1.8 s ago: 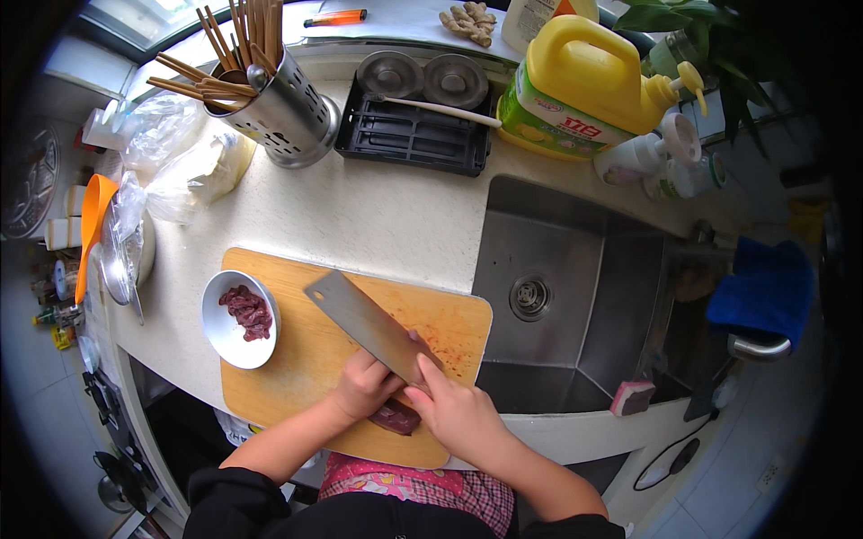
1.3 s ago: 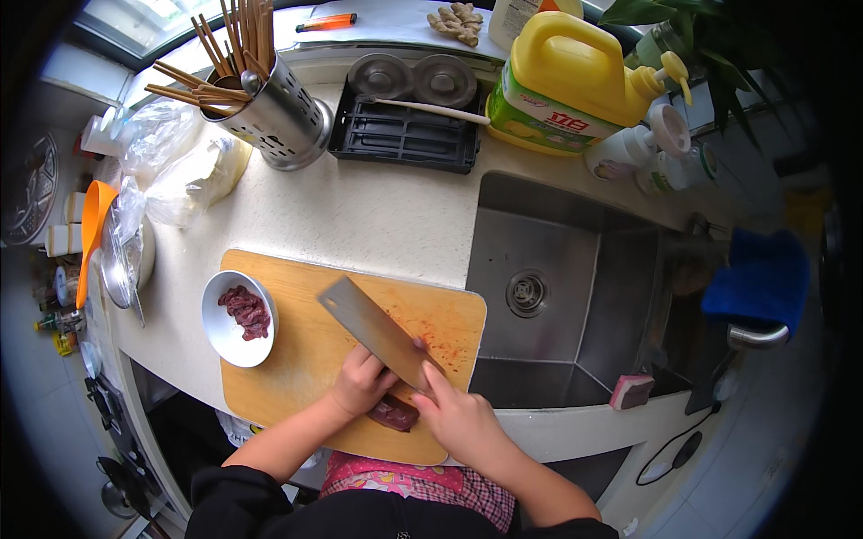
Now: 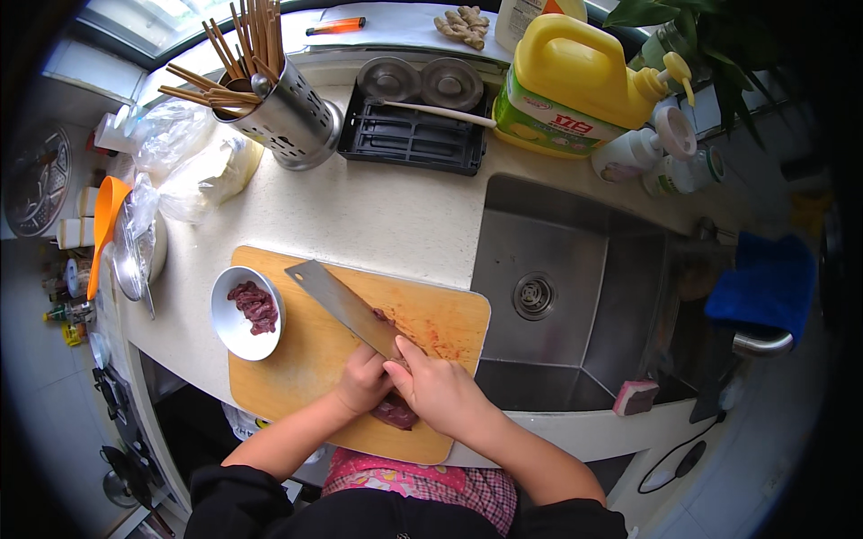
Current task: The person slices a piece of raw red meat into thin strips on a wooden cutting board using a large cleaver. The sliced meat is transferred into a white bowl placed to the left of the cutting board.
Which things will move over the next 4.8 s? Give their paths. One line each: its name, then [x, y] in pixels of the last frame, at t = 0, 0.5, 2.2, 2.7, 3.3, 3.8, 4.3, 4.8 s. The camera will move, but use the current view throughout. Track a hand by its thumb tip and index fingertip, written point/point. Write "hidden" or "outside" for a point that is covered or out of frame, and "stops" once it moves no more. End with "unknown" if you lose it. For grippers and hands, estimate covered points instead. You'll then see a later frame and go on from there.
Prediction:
large steel cleaver: [353, 314] [402, 357] [526, 376] [526, 382] [501, 379] [446, 370] [480, 366] [475, 366]
rounded chunk of raw red meat: [409, 347] [409, 347] [409, 347] [411, 341] [398, 357] [399, 342] [412, 357] [431, 352]
small bunch of raw meat strips: [382, 318] [390, 365] [242, 320] hidden hidden hidden hidden hidden
left hand: [402, 365]/[399, 345] [397, 377]/[396, 364] [242, 331]/[253, 321] [401, 357]/[410, 332] [381, 364]/[394, 358] [405, 352]/[388, 322] [413, 373]/[412, 358] [411, 372]/[422, 359]
right hand: [397, 378]/[408, 346] [448, 418]/[452, 391] [565, 429]/[536, 473] [505, 456]/[504, 456] [487, 447]/[482, 444] [456, 438]/[458, 417] [475, 431]/[478, 424] [470, 431]/[472, 420]

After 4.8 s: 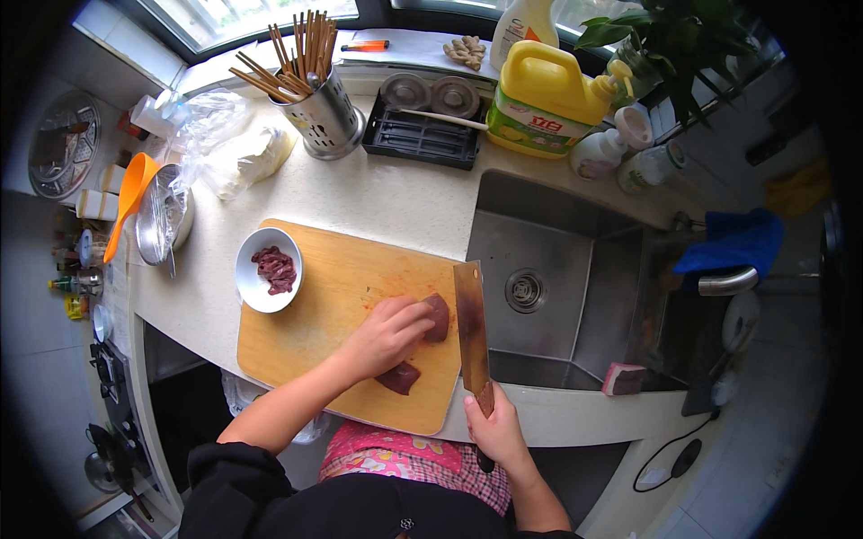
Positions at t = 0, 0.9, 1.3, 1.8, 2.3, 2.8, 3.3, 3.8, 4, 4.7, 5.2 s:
large steel cleaver: [472, 334] [433, 353] [424, 337] [395, 288] [441, 334] [443, 334] [406, 285] [418, 328] [406, 322] [453, 329] [494, 326]
rounded chunk of raw red meat: [433, 318] [424, 323] [427, 320] [424, 315] [422, 317] [421, 319] [422, 315] [423, 314] [418, 313] [404, 332] [428, 316]
left hand: [413, 338]/[425, 323] [408, 348]/[419, 329] [412, 345]/[421, 326] [414, 339]/[421, 322] [409, 339]/[415, 319] [410, 335]/[415, 318] [410, 334]/[415, 319] [398, 343]/[408, 328] [397, 341]/[405, 328] [402, 338]/[404, 319] [418, 320]/[422, 300]
right hand: [466, 396]/[467, 388] [451, 416]/[457, 396] [442, 404]/[455, 383] [430, 350]/[439, 333] [471, 374]/[470, 365] [478, 372]/[475, 369] [450, 323]/[447, 334] [452, 377]/[457, 361] [440, 371]/[449, 354] [482, 384]/[475, 376] [489, 393]/[491, 392]

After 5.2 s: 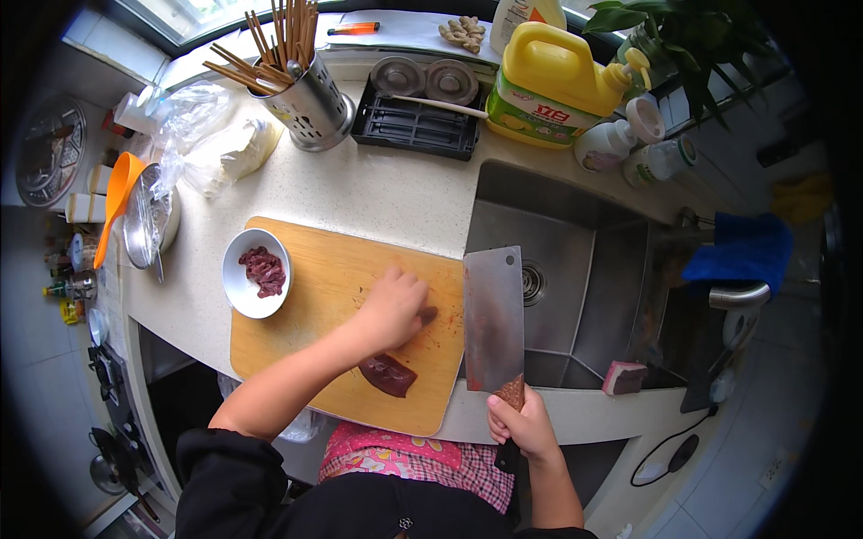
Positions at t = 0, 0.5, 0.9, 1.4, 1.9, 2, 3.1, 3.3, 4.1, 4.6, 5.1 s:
large steel cleaver: [494, 327] [479, 324] [418, 336] [407, 320] [396, 288] [392, 286] [397, 295] [396, 298] [390, 295] [386, 281] [409, 331]
rounded chunk of raw red meat: [425, 315] [408, 315] [417, 308] [423, 311] [414, 303] [414, 300] [414, 304] [418, 314] [420, 314] [421, 312] [418, 326]
left hand: [414, 318]/[418, 298] [394, 333]/[405, 321] [399, 333]/[415, 314] [400, 342]/[413, 319] [405, 338]/[415, 316] [405, 338]/[413, 316] [401, 335]/[409, 309] [399, 334]/[406, 313] [402, 336]/[412, 316] [404, 335]/[412, 317] [395, 338]/[401, 326]
right hand: [489, 398]/[491, 395] [475, 393]/[478, 381] [441, 406]/[459, 374] [429, 381]/[447, 353] [424, 359]/[436, 333] [421, 346]/[430, 325] [421, 358]/[434, 331] [430, 359]/[440, 339] [423, 358]/[435, 333] [419, 344]/[427, 325] [445, 391]/[455, 364]

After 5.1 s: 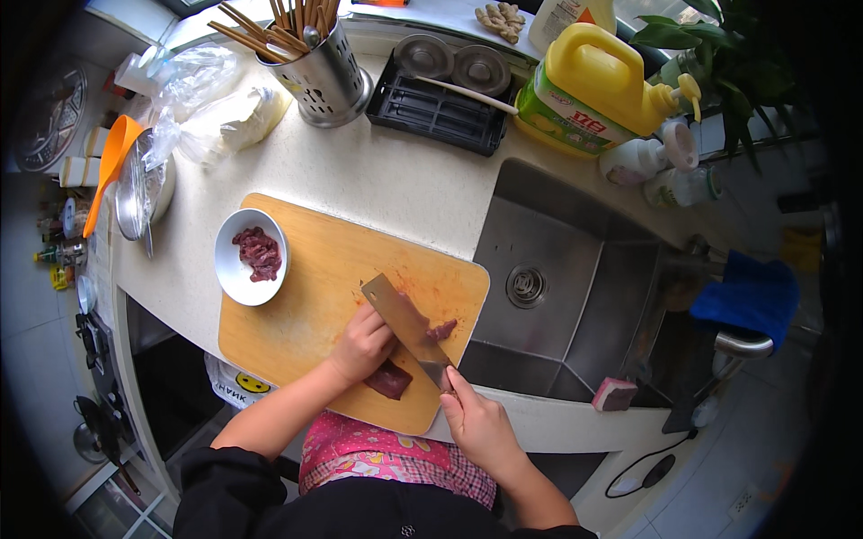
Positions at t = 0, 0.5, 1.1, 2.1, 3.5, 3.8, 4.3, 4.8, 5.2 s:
large steel cleaver: [409, 330] [379, 288] [422, 308] [389, 304] [381, 297] [419, 324] [416, 339] [384, 304] [374, 283]
rounded chunk of raw red meat: [417, 323] [414, 309] [408, 310] [407, 315] [396, 317] [406, 325] [364, 330] stops
right hand: [441, 397]/[453, 369] [417, 359]/[430, 335] [446, 370]/[450, 349] [425, 368]/[436, 342] [420, 360]/[429, 332] [453, 379]/[455, 358] [458, 404]/[464, 376] [424, 368]/[435, 339] [419, 347]/[425, 322]

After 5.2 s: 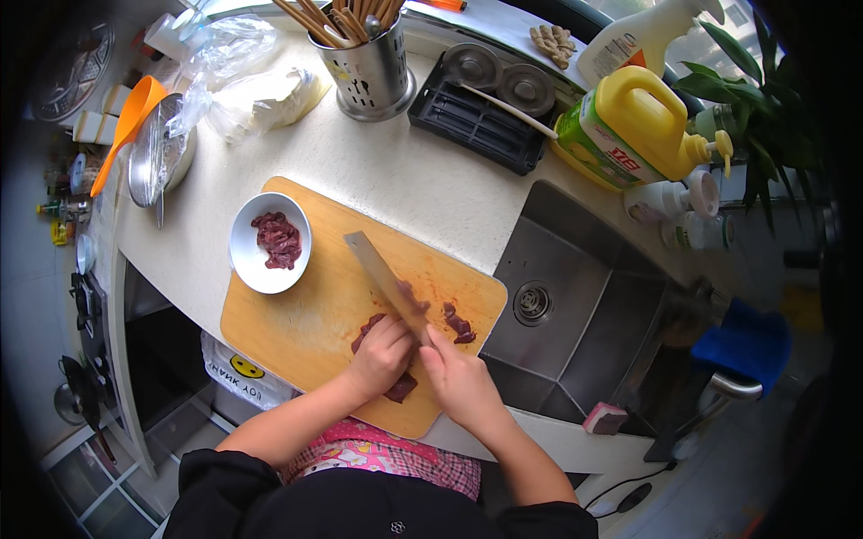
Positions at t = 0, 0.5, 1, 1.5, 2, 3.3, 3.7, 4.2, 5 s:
large steel cleaver: [390, 286] [422, 337] [427, 345] [425, 331] [421, 310] [427, 339] [428, 342] [419, 325] [428, 337]
right hand: [428, 354]/[435, 330] [460, 405]/[466, 379] [464, 407]/[473, 379] [450, 389]/[456, 362] [465, 378]/[464, 356] [464, 406]/[475, 376] [464, 410]/[478, 378] [451, 392]/[466, 361] [461, 404]/[472, 374]

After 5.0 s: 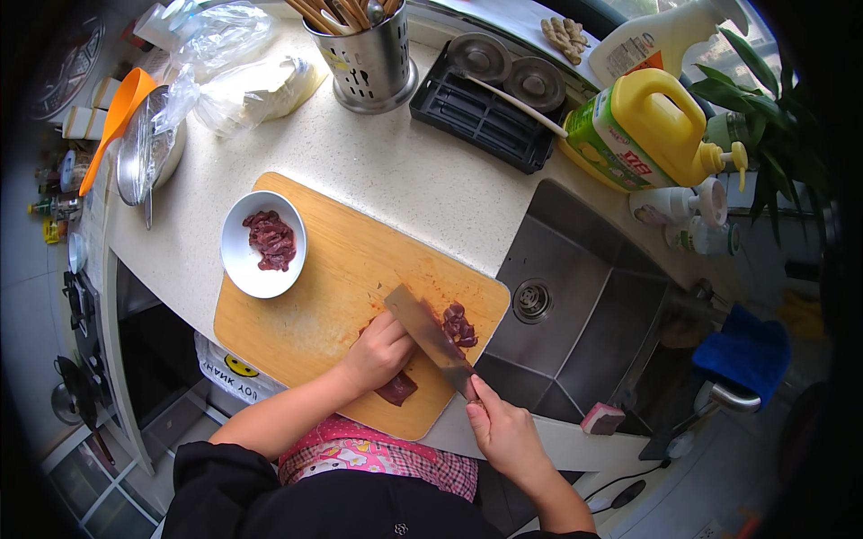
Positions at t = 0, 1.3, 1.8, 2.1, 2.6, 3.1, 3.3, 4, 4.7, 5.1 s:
large steel cleaver: [431, 340] [468, 306] [430, 349] [429, 347] [428, 346] [404, 293] [430, 341] [422, 348] [407, 306] [404, 278]
rounded chunk of raw red meat: hidden [424, 324] [421, 330] [423, 332] [423, 331] [425, 333] [424, 336] [413, 336] [402, 336] [413, 313]
left hand: [410, 344]/[421, 329] [405, 345]/[421, 332] [406, 344]/[418, 329] [403, 345]/[417, 330] [402, 342]/[418, 328] [402, 346]/[416, 332] [401, 347]/[414, 330] [398, 347]/[411, 337] [394, 333]/[405, 322] [400, 334]/[414, 318]
right hand: [464, 409]/[476, 378] [485, 385]/[478, 364] [448, 421]/[456, 396] [447, 421]/[457, 396] [445, 421]/[458, 394] [429, 379]/[441, 351] [440, 404]/[451, 378] [443, 422]/[455, 394] [431, 381]/[439, 359] [432, 356]/[436, 334]

